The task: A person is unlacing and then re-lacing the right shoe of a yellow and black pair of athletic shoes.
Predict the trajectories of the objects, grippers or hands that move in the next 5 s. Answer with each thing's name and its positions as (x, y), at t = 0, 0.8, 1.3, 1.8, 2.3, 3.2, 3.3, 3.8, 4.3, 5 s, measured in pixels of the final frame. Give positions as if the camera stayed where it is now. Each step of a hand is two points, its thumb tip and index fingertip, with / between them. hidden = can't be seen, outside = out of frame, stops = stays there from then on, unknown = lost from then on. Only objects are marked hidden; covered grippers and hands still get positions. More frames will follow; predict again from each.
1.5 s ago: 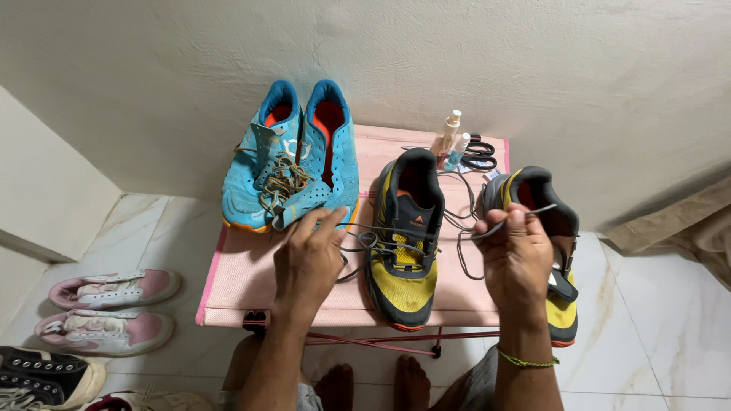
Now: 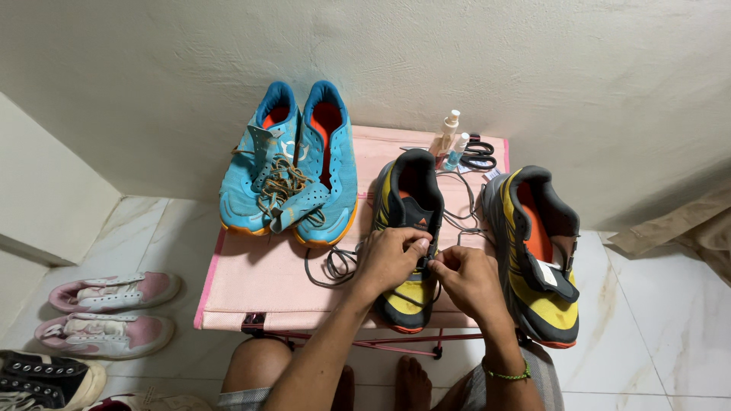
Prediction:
right hand: (434, 264)/(435, 266) (433, 258)/(432, 265) (436, 253)/(436, 261) (433, 252)/(433, 257) (425, 257)/(432, 260) (436, 247)/(437, 252) (438, 246)/(437, 250) (430, 248)/(432, 251) (428, 250)/(435, 246) (433, 252)/(439, 239)

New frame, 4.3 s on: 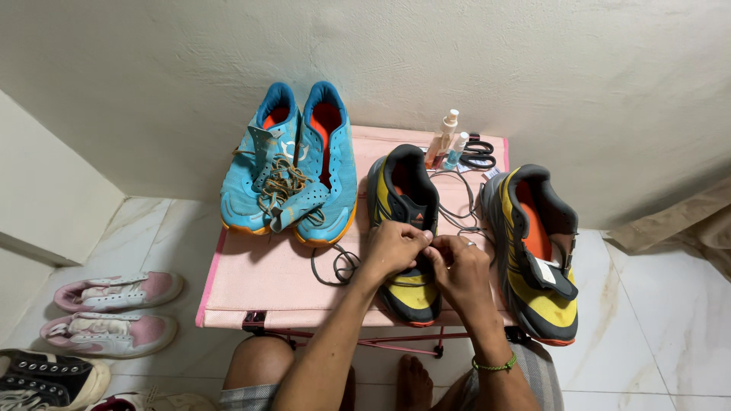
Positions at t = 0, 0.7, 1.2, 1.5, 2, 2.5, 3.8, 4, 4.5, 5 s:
left hand: (426, 237)/(427, 240) (427, 236)/(422, 244) (427, 228)/(430, 240) (431, 239)/(431, 247) (426, 236)/(431, 240) (418, 231)/(434, 230) (422, 259)/(430, 244) (404, 254)/(401, 230) (386, 226)/(397, 237) (389, 225)/(392, 243)
right hand: (427, 249)/(435, 245) (432, 251)/(439, 238) (417, 258)/(439, 230) (425, 261)/(439, 229) (413, 260)/(434, 230) (426, 242)/(434, 235) (432, 230)/(435, 231) (443, 222)/(439, 228) (433, 236)/(437, 227) (443, 231)/(443, 229)

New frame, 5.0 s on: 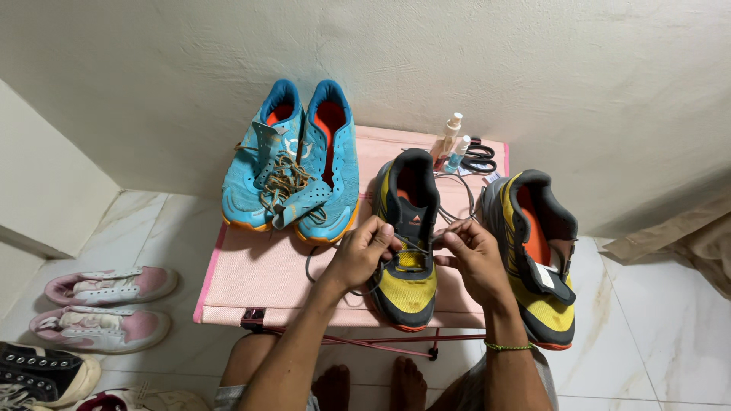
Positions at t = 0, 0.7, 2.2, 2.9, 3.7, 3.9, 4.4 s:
left hand: (392, 225)/(394, 243) (398, 232)/(394, 244) (399, 232)/(396, 249) (397, 238)/(403, 235) (385, 228)/(391, 232) (385, 228)/(391, 230) (393, 230)/(394, 217)
right hand: (445, 233)/(444, 231) (431, 240)/(434, 233) (446, 232)/(443, 227) (450, 231)/(449, 228) (426, 244)/(431, 233) (447, 231)/(443, 232) (439, 237)/(443, 227)

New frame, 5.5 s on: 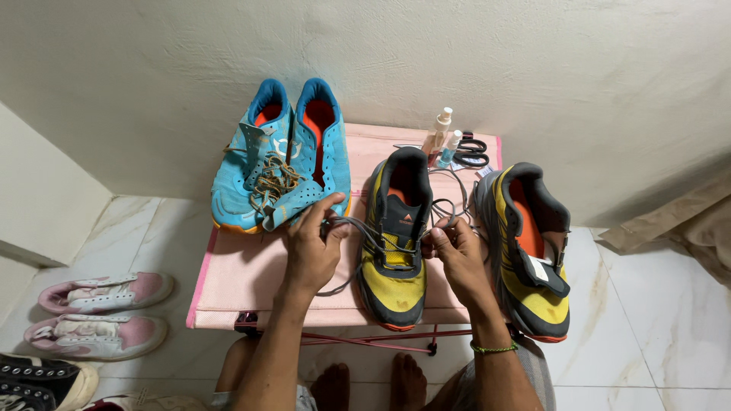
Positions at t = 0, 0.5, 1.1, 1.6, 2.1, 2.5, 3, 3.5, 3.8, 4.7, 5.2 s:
left hand: (350, 222)/(344, 193) (346, 249)/(358, 204) (373, 231)/(369, 235) (359, 217)/(374, 231) (363, 220)/(370, 227) (360, 220)/(372, 229) (365, 225)/(372, 233) (381, 239)/(375, 233) (383, 243)/(377, 239) (393, 258)/(393, 231) (398, 255)/(400, 241)
right hand: (434, 228)/(434, 225) (437, 227)/(436, 225) (427, 233)/(426, 228) (435, 229)/(431, 230) (434, 229)/(434, 227) (438, 228)/(434, 226) (421, 241)/(423, 234) (432, 233)/(433, 229) (438, 229)/(435, 228) stops

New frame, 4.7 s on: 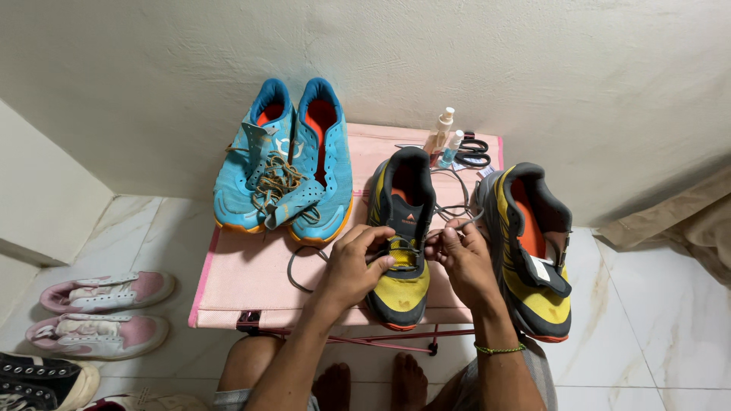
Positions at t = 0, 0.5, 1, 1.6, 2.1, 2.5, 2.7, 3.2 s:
left hand: (394, 259)/(395, 232) (399, 255)/(402, 242) (410, 259)/(405, 246) (413, 249)/(410, 250) (410, 250)/(411, 249) (396, 252)/(410, 243) (391, 254)/(408, 236) (396, 255)/(395, 245)
right hand: (445, 228)/(442, 226) (442, 229)/(442, 227) (434, 231)/(434, 230) (426, 239)/(430, 229) (431, 236)/(440, 220) (432, 236)/(428, 233) stops

